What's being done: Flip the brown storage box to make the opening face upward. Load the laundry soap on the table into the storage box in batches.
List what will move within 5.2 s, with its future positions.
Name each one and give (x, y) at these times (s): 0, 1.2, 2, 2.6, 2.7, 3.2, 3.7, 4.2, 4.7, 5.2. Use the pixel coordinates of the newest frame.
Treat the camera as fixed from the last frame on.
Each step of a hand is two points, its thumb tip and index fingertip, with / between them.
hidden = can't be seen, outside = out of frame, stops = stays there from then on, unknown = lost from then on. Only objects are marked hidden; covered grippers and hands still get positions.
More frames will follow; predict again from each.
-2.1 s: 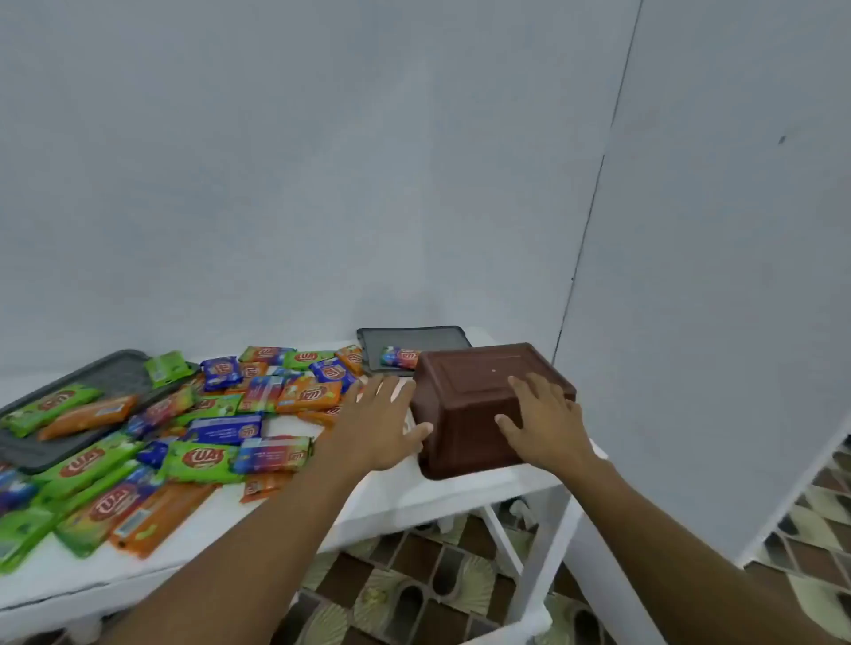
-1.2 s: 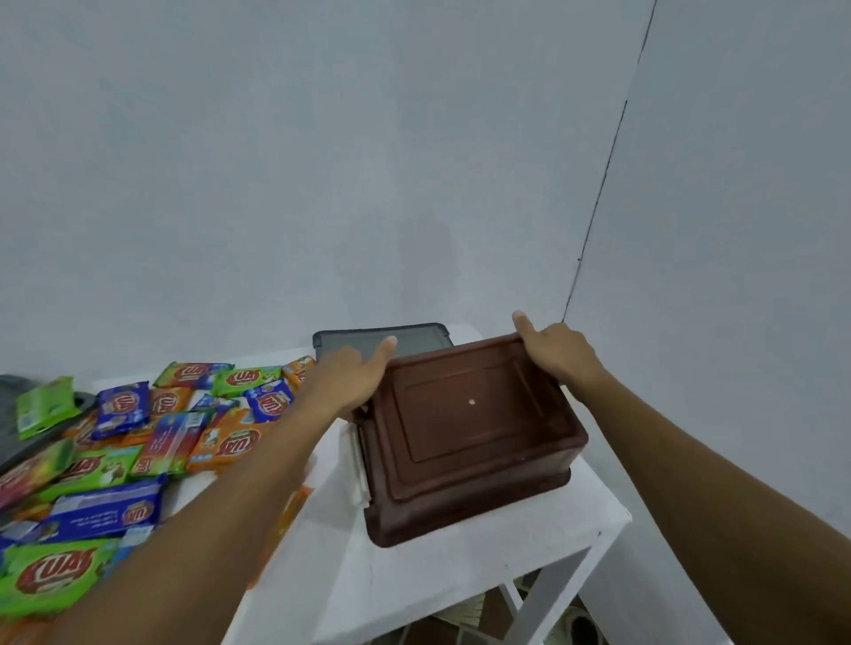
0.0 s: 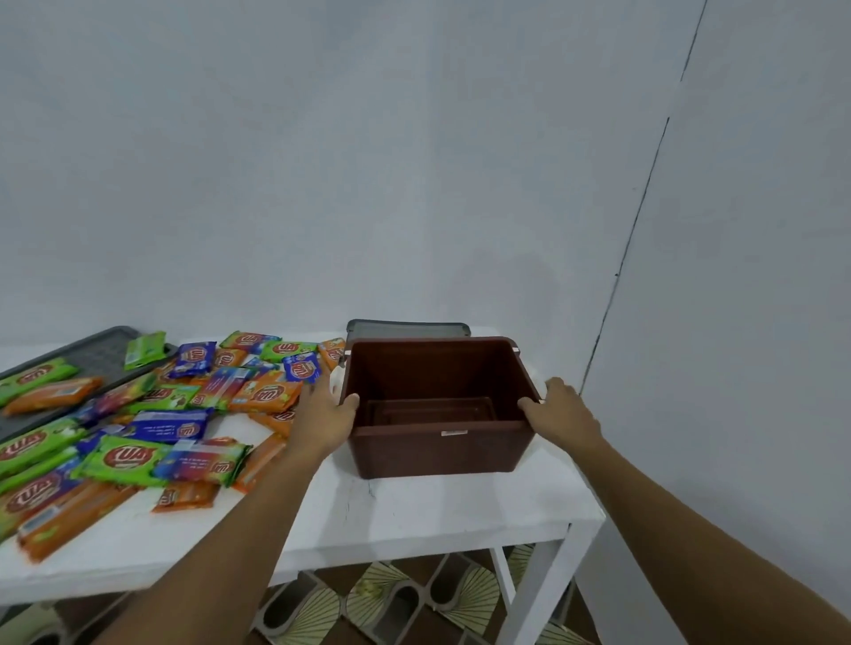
orange soap packet: (266, 394) (266, 394) (276, 384) (392, 365) (397, 383) (404, 417) (400, 414) (415, 412) stops
orange soap packet: (275, 420) (271, 417) (287, 381) (455, 387) (461, 400) (459, 406) (459, 403) (448, 402) stops
blue soap packet: (166, 426) (166, 426) (166, 426) (166, 426) (166, 426) (166, 426) (166, 426) (166, 426) (175, 423) (160, 377)
blue soap packet: (302, 368) (302, 368) (302, 368) (302, 368) (302, 368) (302, 368) (302, 368) (302, 368) (292, 367) (276, 369)
left hand: (353, 388)/(326, 370) (210, 434)/(227, 403) (253, 412)/(272, 368) (390, 352)/(396, 345) (400, 368)/(405, 361) (405, 412)/(408, 389) (397, 404)/(392, 393) (218, 391)/(236, 379) (176, 432)/(185, 411) (165, 347)/(166, 365)
right hand: (525, 396)/(545, 392) (258, 427)/(282, 381) (280, 399)/(286, 364) (460, 373)/(453, 374) (467, 382)/(459, 385) (457, 411)/(452, 388) (456, 398)/(453, 389) (317, 348)/(335, 352) (269, 392)/(287, 371) (262, 389)/(280, 363)

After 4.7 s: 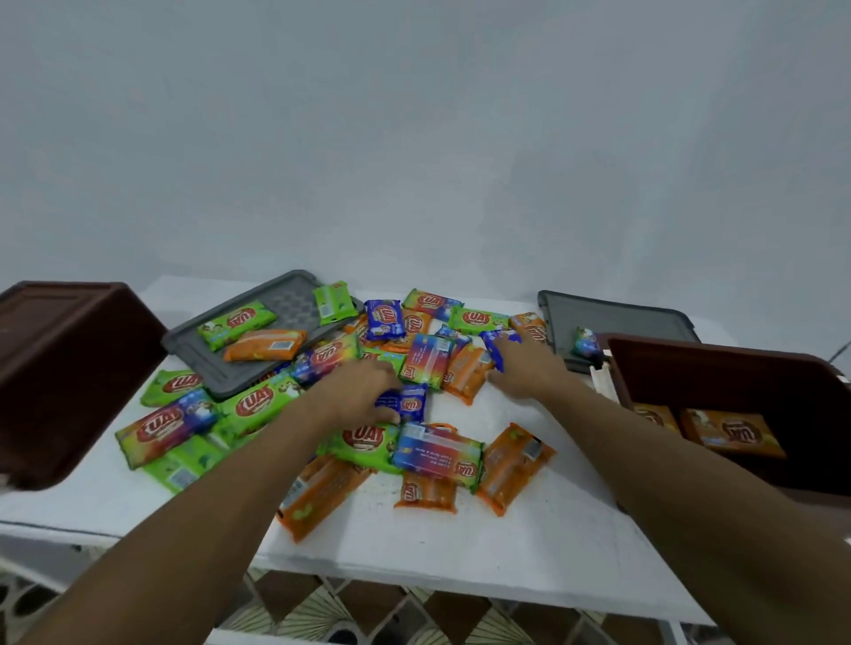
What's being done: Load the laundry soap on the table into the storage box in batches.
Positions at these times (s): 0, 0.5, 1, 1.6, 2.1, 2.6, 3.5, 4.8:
blue soap packet: (402, 403) (394, 351) (560, 321) (672, 466) (671, 476) stops
blue soap packet: (500, 346) (494, 350) (677, 340) (768, 479) (778, 490) stops
rainbow soap packet: (439, 453) (439, 453) (439, 453) (439, 453) (439, 453) (439, 453) (451, 430) (662, 348)
orange soap packet: (513, 467) (513, 467) (513, 467) hidden hidden hidden (493, 475) (755, 384)
left hand: (402, 412)/(401, 386) (396, 316)/(392, 335) (569, 297)/(566, 292) (672, 457)/(680, 456) (682, 451)/(680, 451) (675, 421)/(665, 408) (446, 433)/(447, 420) (687, 387)/(684, 320)
right hand: (486, 376)/(496, 350) (490, 376)/(500, 344) (681, 342)/(667, 331) (781, 464)/(745, 460) (762, 467)/(740, 467) (753, 428)/(718, 417) (523, 490)/(481, 438) (761, 421)/(751, 359)

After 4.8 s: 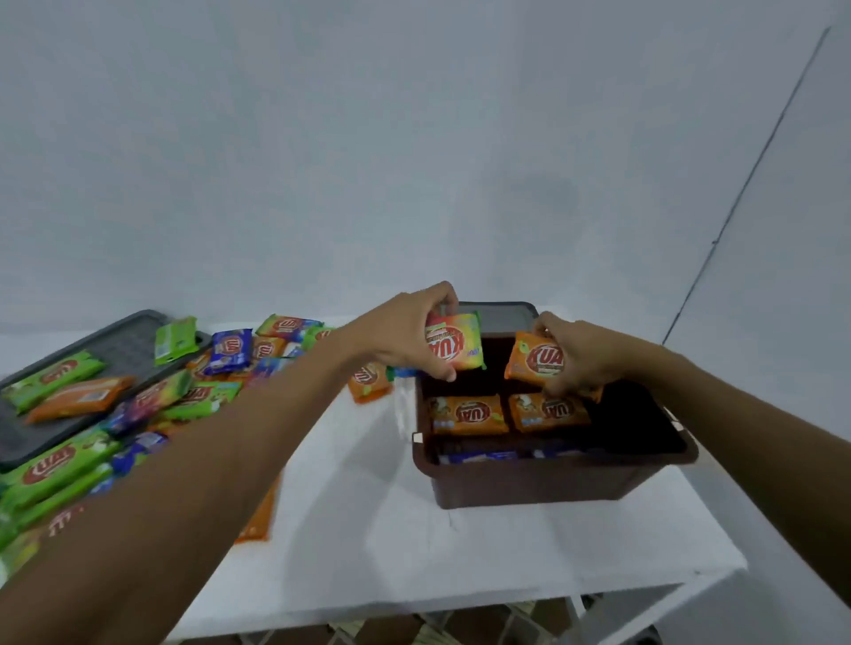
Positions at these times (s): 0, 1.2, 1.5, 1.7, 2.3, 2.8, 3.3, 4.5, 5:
rainbow soap packet: (445, 343) (476, 408) stops
orange soap packet: (548, 363) (548, 405) stops
green soap packet: (316, 336) (316, 336) (316, 336) (324, 336) (347, 333) (386, 283) (489, 383) (481, 455) (481, 455)
rainbow soap packet: (439, 340) (439, 340) (439, 340) (439, 340) (443, 348) (473, 295) (575, 423) (575, 451) (575, 451)
left hand: (457, 377)/(454, 315) (481, 418)/(470, 388) (427, 324)/(422, 328) (366, 322)/(369, 320) (338, 354)/(348, 317) (392, 304)/(384, 277) (502, 367)/(501, 370) (413, 368)/(407, 343) (305, 415)/(301, 384)
right hand: (543, 396)/(535, 341) (554, 412)/(543, 388) (492, 330)/(500, 337) (470, 308)/(458, 313) (454, 353)/(451, 336) (471, 284)/(464, 279) (568, 407)/(557, 406) (502, 384)/(495, 388) (374, 365)/(367, 375)

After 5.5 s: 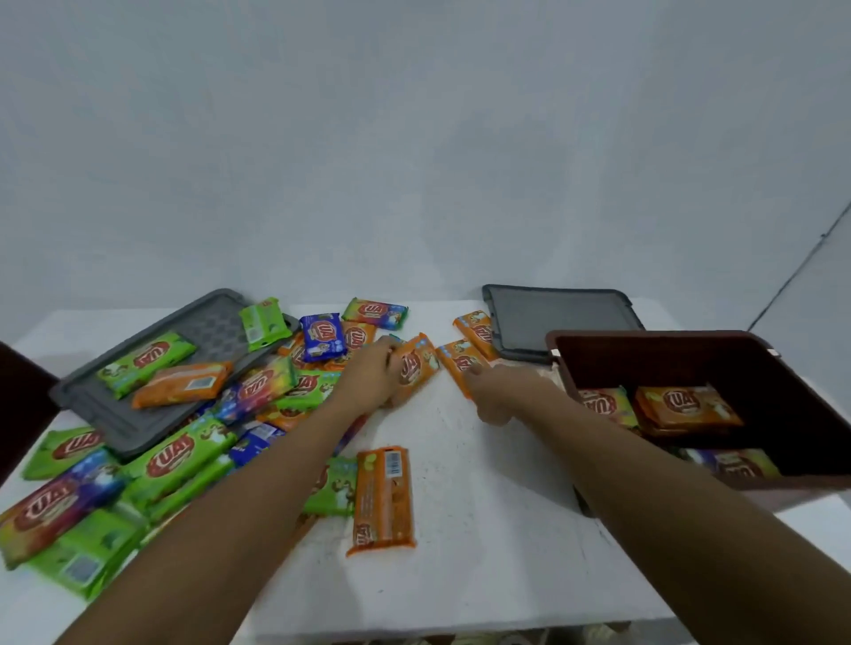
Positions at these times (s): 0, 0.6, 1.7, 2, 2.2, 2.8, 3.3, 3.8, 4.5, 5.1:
orange soap packet: (412, 367) (382, 363) (624, 371) (603, 402) (603, 405) (601, 404) (599, 403) (609, 402) stops
orange soap packet: (465, 366) (456, 392) (690, 400) (683, 405) (682, 404) (680, 403) (680, 402) (686, 401) (694, 400) (694, 400)
green soap packet: (330, 485) (330, 485) (330, 485) (330, 485) (330, 485) (330, 485) (330, 485) (330, 485) (318, 490) (315, 474)
orange soap packet: (383, 499) (383, 499) (383, 499) (383, 499) (383, 499) (383, 499) (383, 499) (382, 499) (380, 499) (440, 435)
left hand: (397, 349)/(399, 347) (380, 348)/(377, 342) (641, 397)/(634, 345) (615, 418)/(601, 379) (615, 421)/(600, 375) (608, 420)/(604, 373) (608, 416)/(606, 367) (618, 396)/(606, 390) (320, 533)/(324, 453) (327, 504)/(310, 434)
right hand: (492, 404)/(471, 374) (445, 417)/(466, 350) (710, 421)/(684, 376) (706, 416)/(687, 382) (701, 414)/(686, 379) (699, 419)/(673, 364) (689, 418)/(671, 368) (706, 412)/(685, 389) (385, 535)/(355, 449) (464, 412)/(448, 422)

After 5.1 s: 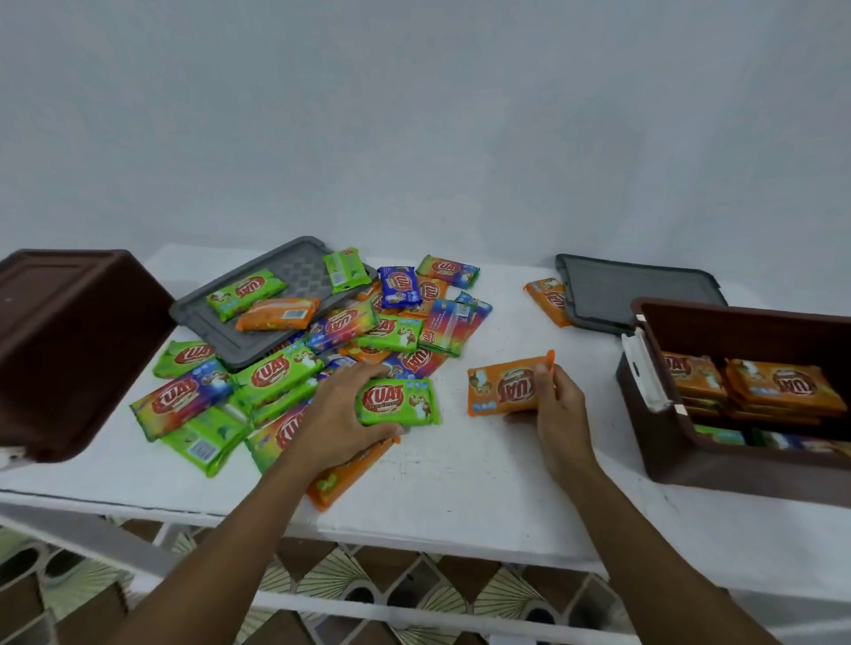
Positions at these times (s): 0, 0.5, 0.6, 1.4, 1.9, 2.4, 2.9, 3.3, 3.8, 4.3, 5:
green soap packet: (396, 402) (396, 403) (397, 403) (460, 357) (726, 338) (712, 433) stops
orange soap packet: (511, 386) (506, 381) (516, 384) (563, 354) (835, 390) (791, 443) (804, 448) stops
rainbow soap packet: (447, 326) (447, 326) (447, 326) (447, 326) (447, 326) (447, 326) (447, 326) (442, 312) (436, 295) (425, 304) (484, 281)
rainbow soap packet: (473, 313) (473, 313) (473, 313) (473, 313) (473, 313) (473, 313) (473, 313) (473, 313) (473, 313) (469, 333) (559, 277)
left hand: (407, 429)/(391, 368) (408, 428)/(388, 367) (409, 428)/(388, 366) (476, 374)/(457, 327) (750, 317)/(739, 312) (717, 421)/(713, 416) (725, 401)/(710, 389) (522, 329)/(512, 313) (432, 280)/(439, 290) (414, 295)/(425, 294) (518, 282)/(493, 259)
right hand: (539, 365)/(520, 374) (503, 383)/(516, 362) (508, 385)/(516, 365) (558, 326)/(552, 301) (830, 375)/(811, 356) (818, 436)/(770, 430) (813, 411)/(778, 416) (681, 330)/(661, 336) (528, 310)/(500, 298) (481, 341)/(479, 308) (557, 298)/(560, 258)

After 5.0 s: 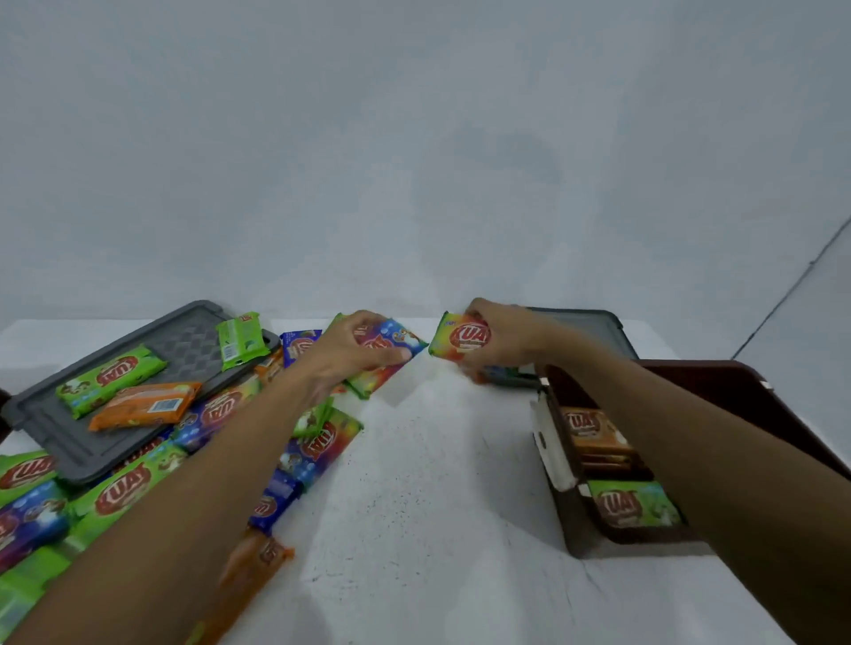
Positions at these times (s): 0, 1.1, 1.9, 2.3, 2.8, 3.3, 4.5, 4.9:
rainbow soap packet: (383, 354) (607, 422) stops
rainbow soap packet: (465, 338) (689, 427) stops
rainbow soap packet: (217, 412) (217, 412) (217, 412) (217, 412) (270, 400) (265, 399) (638, 473) (615, 488)
green soap packet: (312, 419) (312, 419) (312, 419) (312, 419) (310, 409) (315, 406) (779, 474) (745, 496)
left hand: (415, 357)/(394, 327) (607, 446)/(616, 389) (560, 402)/(551, 382) (300, 434)/(313, 384) (292, 427)/(280, 345) (264, 431)/(258, 362) (647, 460)/(653, 452) (645, 494)/(640, 470)
right hand: (461, 366)/(463, 320) (695, 445)/(669, 398) (634, 396)/(625, 384) (448, 387)/(437, 372) (343, 414)/(332, 371) (328, 442)/(319, 395) (748, 463)/(717, 450) (739, 481)/(695, 471)

